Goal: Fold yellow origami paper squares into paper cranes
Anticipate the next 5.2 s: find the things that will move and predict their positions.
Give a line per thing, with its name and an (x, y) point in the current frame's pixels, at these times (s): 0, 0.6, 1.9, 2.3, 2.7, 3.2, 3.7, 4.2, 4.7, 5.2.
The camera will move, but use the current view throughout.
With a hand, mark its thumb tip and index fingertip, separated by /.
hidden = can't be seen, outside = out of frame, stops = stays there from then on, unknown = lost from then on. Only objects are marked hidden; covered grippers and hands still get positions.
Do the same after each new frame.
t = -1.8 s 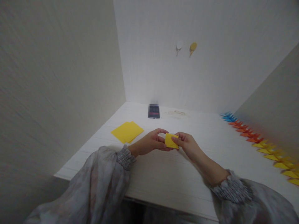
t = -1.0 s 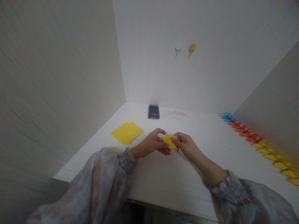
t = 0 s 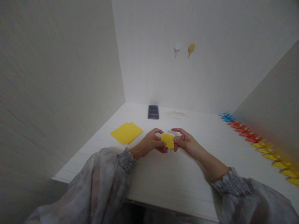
partly folded yellow origami paper: (168, 141) (168, 140) (175, 138) (167, 139) (167, 134) (170, 136) (168, 145) (163, 150) stops
left hand: (168, 144)/(163, 135) (169, 144)/(163, 134) (166, 138)/(162, 131) (166, 138)/(163, 135) (165, 136)/(160, 136) (170, 142)/(165, 145) (167, 142)/(166, 137) (161, 145)/(160, 144) (159, 144)/(161, 145) (159, 147)/(164, 148)
right hand: (173, 139)/(172, 131) (173, 141)/(172, 131) (176, 135)/(177, 130) (171, 137)/(170, 136) (170, 137)/(169, 135) (174, 134)/(173, 136) (168, 141)/(168, 141) (167, 145)/(165, 146) (168, 145)/(166, 146) (169, 148)/(165, 150)

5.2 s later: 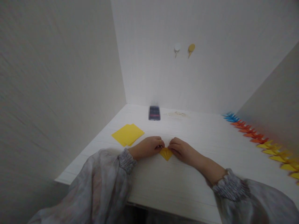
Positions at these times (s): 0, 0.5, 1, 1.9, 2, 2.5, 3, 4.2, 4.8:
partly folded yellow origami paper: (166, 153) (165, 155) (167, 154) (167, 154) (167, 154) (166, 155) (167, 154) (170, 146) (167, 143)
left hand: (161, 149)/(165, 149) (161, 152)/(166, 152) (163, 152)/(165, 152) (163, 152)/(164, 152) (162, 152)/(163, 153) (163, 151)/(162, 152) (162, 150)/(160, 153) (173, 145)/(168, 143) (166, 136)/(167, 141)
right hand: (171, 150)/(167, 151) (173, 152)/(167, 153) (175, 150)/(167, 148) (172, 153)/(170, 153) (172, 153)/(170, 153) (172, 153)/(166, 151) (172, 153)/(167, 151) (171, 137)/(172, 136) (171, 146)/(167, 138)

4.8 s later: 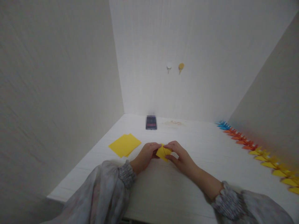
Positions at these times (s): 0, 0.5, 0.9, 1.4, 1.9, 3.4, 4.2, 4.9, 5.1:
partly folded yellow origami paper: (164, 152) (165, 155) (167, 155) (166, 147) (167, 150) (164, 147) (166, 147) (165, 145) (165, 148)
left hand: (162, 146)/(163, 151) (165, 147)/(164, 151) (164, 156)/(163, 149) (165, 153)/(163, 145) (168, 156)/(166, 147) (164, 149)/(161, 143) (165, 154)/(164, 144) (164, 150)/(158, 140) (165, 149)/(157, 140)
right hand: (167, 156)/(164, 148) (168, 152)/(170, 153) (169, 151)/(170, 150) (171, 151)/(169, 138) (169, 148)/(168, 143) (168, 150)/(169, 144) (168, 152)/(167, 151) (168, 153)/(163, 149) (169, 155)/(163, 151)

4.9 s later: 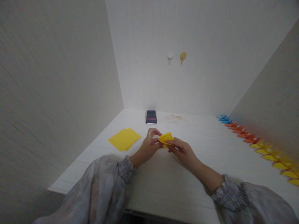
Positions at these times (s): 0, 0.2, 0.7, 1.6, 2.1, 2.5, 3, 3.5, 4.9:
partly folded yellow origami paper: (166, 139) (167, 142) (167, 143) (169, 145) (168, 146) (165, 139) (163, 139) stops
left hand: (166, 144)/(159, 134) (166, 143)/(158, 134) (162, 139)/(159, 135) (166, 142)/(167, 144) (166, 145)/(166, 145) (161, 138)/(160, 138) (165, 141)/(164, 136) (161, 137)/(161, 135) (160, 138)/(158, 139)
right hand: (169, 147)/(164, 143) (170, 148)/(164, 145) (171, 149)/(163, 144) (170, 152)/(164, 147) (170, 152)/(164, 151) (164, 153)/(163, 143) (168, 147)/(166, 148) (168, 143)/(168, 145) (166, 142)/(164, 147)

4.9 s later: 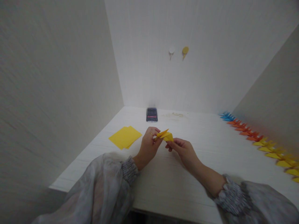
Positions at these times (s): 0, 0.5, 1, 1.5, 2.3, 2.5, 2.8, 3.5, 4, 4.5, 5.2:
left hand: (162, 137)/(161, 137) (163, 138)/(160, 138) (162, 136)/(159, 137) (160, 135)/(158, 135) (163, 138)/(159, 135) (164, 138)/(160, 134) (167, 141)/(163, 136) (169, 142)/(166, 140) (167, 140)/(167, 139) (167, 140)/(167, 141) (163, 135)/(165, 136)
right hand: (169, 141)/(167, 146) (169, 141)/(166, 144) (170, 141)/(167, 146) (172, 141)/(170, 146) (168, 145)/(168, 149) (168, 145)/(169, 150) (169, 145)/(170, 150) (171, 141)/(169, 145) (171, 142)/(170, 139) (171, 141)/(173, 144) (170, 146)/(164, 137)

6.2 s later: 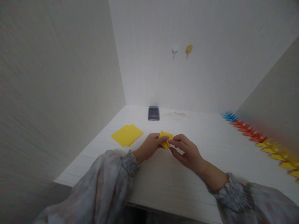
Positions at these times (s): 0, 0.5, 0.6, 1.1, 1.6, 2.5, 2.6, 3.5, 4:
partly folded yellow origami paper: (166, 139) (166, 144) (166, 145) (167, 149) (161, 134) (167, 137) stops
left hand: (169, 137)/(171, 140) (171, 145)/(172, 148) (172, 145)/(172, 149) (172, 149)/(172, 153) (162, 131)/(161, 134) (167, 136)/(165, 135) (166, 136)/(164, 135) (166, 136)/(162, 137) (166, 136)/(162, 136)
right hand: (173, 149)/(168, 142) (171, 155)/(166, 147) (171, 155)/(165, 148) (170, 160)/(165, 154) (173, 148)/(174, 140) (177, 137)/(177, 135) (178, 137)/(177, 137) (176, 136)/(174, 139) (180, 133)/(176, 144)

